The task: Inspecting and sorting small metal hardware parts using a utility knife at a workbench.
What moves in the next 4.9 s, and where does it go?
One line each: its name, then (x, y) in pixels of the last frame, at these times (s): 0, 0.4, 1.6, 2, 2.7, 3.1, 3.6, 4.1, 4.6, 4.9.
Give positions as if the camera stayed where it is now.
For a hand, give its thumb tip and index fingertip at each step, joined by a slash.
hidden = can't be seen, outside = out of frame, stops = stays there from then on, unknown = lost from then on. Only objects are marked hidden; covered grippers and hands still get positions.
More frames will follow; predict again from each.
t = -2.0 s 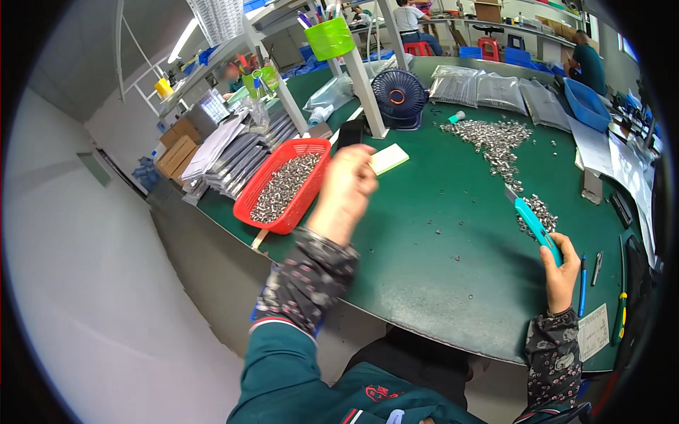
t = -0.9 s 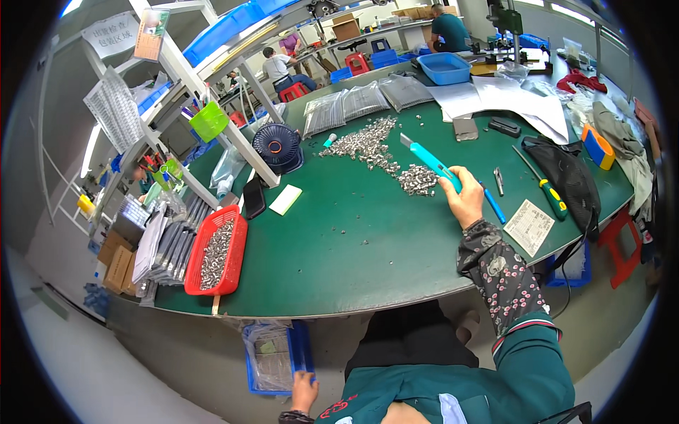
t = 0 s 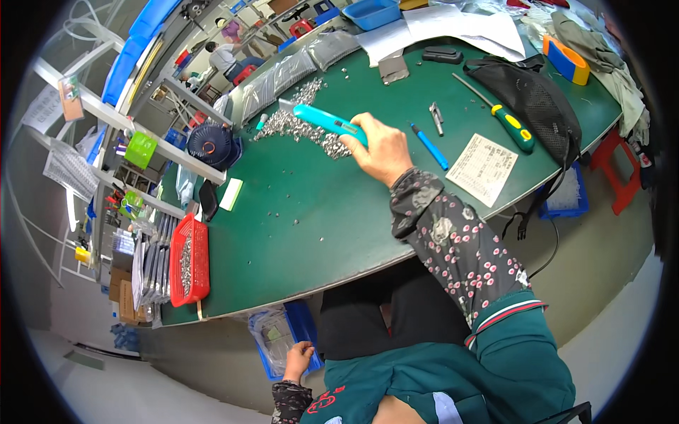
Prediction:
teal utility knife: (327, 121) (382, 91) (401, 88) (397, 90) (374, 106) (368, 61) (384, 87) (342, 134) (343, 173) (345, 155)
small metal part: hidden hidden (379, 147) (365, 153) (340, 164) (324, 171) (337, 174) hidden hidden hidden
left hand: (311, 348)/(309, 344) (303, 309)/(301, 305) (307, 188)/(293, 163) (384, 154)/(381, 145) (321, 170)/(318, 170) (331, 171)/(325, 171) (344, 175)/(339, 173) (300, 169)/(301, 168) (283, 176)/(285, 178) (286, 175)/(290, 175)
right hand: (344, 138)/(357, 126) (365, 119)/(386, 111) (389, 112)/(395, 122) (387, 112)/(396, 119) (374, 131)/(379, 130) (382, 76)/(387, 73) (405, 85)/(404, 84) (361, 148)/(359, 145) (365, 179)/(362, 177) (362, 169)/(361, 162)

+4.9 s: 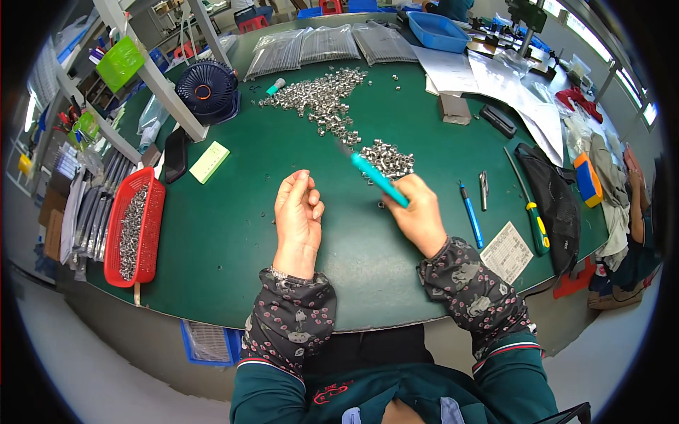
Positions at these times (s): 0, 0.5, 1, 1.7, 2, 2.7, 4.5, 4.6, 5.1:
teal utility knife: (376, 176) (384, 176) (378, 199) (379, 197) (376, 196) (376, 196) (385, 196) (386, 196) (389, 187)
left hand: (301, 174)/(304, 174) (313, 178)/(319, 174) (314, 177)/(322, 176) (318, 178)/(326, 180) (317, 177)/(325, 180) (315, 174)/(325, 186) (340, 192)/(325, 208) (341, 193)/(325, 208) (321, 175)/(328, 190)
right hand: (389, 200)/(391, 192) (409, 196)/(407, 186) (397, 214)/(395, 201) (397, 213)/(398, 198) (396, 211)/(399, 194) (399, 211)/(404, 190) (418, 203)/(414, 176) (418, 203)/(414, 175) (418, 199)/(420, 174)

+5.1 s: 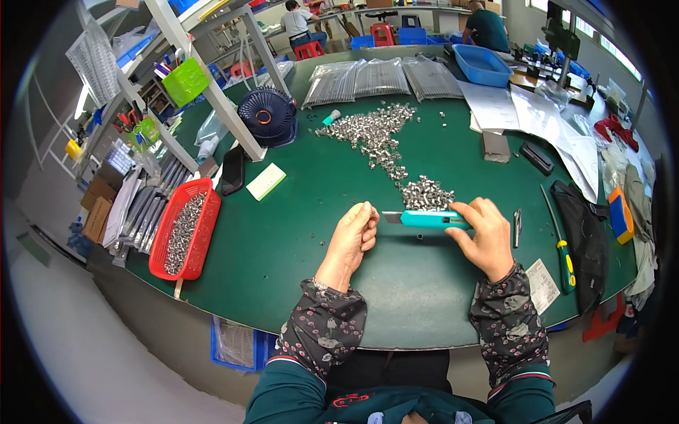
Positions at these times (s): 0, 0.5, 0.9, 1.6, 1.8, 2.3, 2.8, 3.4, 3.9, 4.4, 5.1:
teal utility knife: (428, 219) (420, 224) (420, 222) (414, 223) (412, 231) (419, 219) (416, 224) (416, 226) (413, 223) (413, 222) (415, 228)
small metal part: (373, 211) (372, 207) (374, 209) (335, 196) (337, 194) (363, 202) (366, 202) (369, 207) (366, 206) (361, 201) (366, 208)
left hand: (368, 204)/(373, 219) (365, 203)/(367, 201) (369, 205)/(373, 205) (326, 196)/(334, 197) (332, 196)/(336, 193) (357, 202)/(360, 197) (358, 202)/(365, 200) (365, 202)/(370, 205) (361, 203)/(366, 205) stops
right hand: (453, 233)/(456, 209) (438, 238)/(443, 229) (439, 237)/(448, 223) (444, 240)/(440, 224) (439, 244)/(434, 227) (437, 238)/(444, 222) (434, 238)/(438, 225) (435, 239)/(437, 227) (435, 243)/(443, 223) (434, 242)/(442, 224) (433, 242)/(437, 230)

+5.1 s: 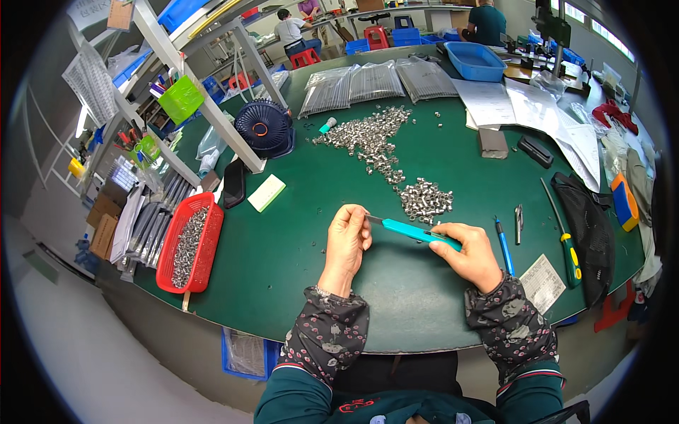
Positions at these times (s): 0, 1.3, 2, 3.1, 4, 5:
teal utility knife: (414, 232) (420, 219) (417, 223) (416, 230) (415, 232) (425, 214)
right hand: (433, 245)/(436, 232) (440, 239)/(447, 221) (437, 242)/(443, 224) (433, 244)/(435, 234) (433, 244)/(438, 231) (443, 233)/(451, 217)

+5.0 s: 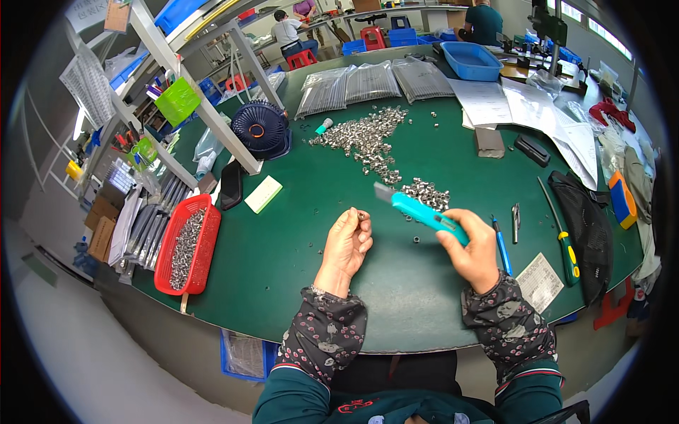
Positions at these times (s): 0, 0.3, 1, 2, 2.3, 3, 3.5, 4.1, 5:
teal utility knife: (422, 213) (422, 212) (430, 203) (413, 229) (412, 230) (433, 200) (427, 204) (420, 219) (425, 211)
small metal part: (361, 216) (391, 228) (389, 228) (360, 211) (366, 215) (370, 240) hidden hidden hidden
small metal part: (416, 240) (416, 240) (416, 240) (416, 240) (416, 240) (416, 240) (410, 243) (369, 210) (364, 214)
left hand: (350, 209)/(362, 217) (384, 219)/(393, 229) (382, 222)/(388, 224) (353, 210)/(357, 210) (358, 210)/(360, 213) (368, 219)/(370, 218) (406, 247)/(407, 239) (364, 211)/(366, 206) (359, 214)/(364, 210)
right hand: (440, 232)/(448, 216) (422, 243)/(440, 222) (439, 230)/(449, 220) (432, 243)/(440, 236) (432, 245)/(441, 237) (446, 223)/(458, 211) (440, 224)/(452, 213) (435, 236)/(445, 227) (442, 232)/(456, 216)

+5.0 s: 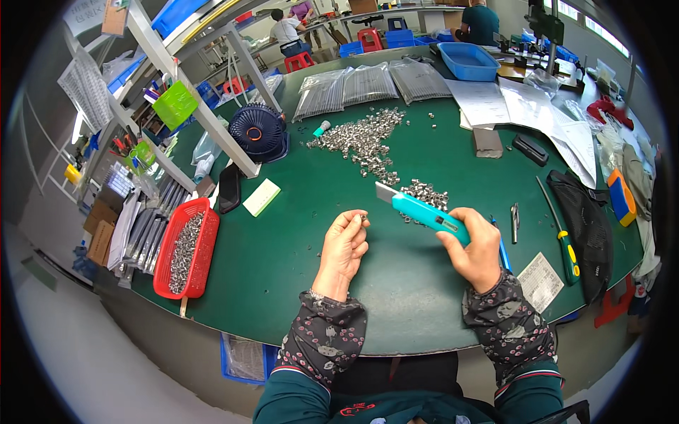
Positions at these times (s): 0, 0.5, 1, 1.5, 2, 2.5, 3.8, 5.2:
teal utility knife: (423, 213) (418, 221) (413, 229) (412, 225) (420, 217) (418, 220) (412, 233) (412, 232)
right hand: (441, 234)/(454, 218) (436, 238)/(447, 226) (432, 245)/(440, 232) (433, 242)/(443, 227) (438, 235)/(448, 224) (435, 237)/(446, 226) (431, 249)/(438, 235) (430, 247)/(439, 233)

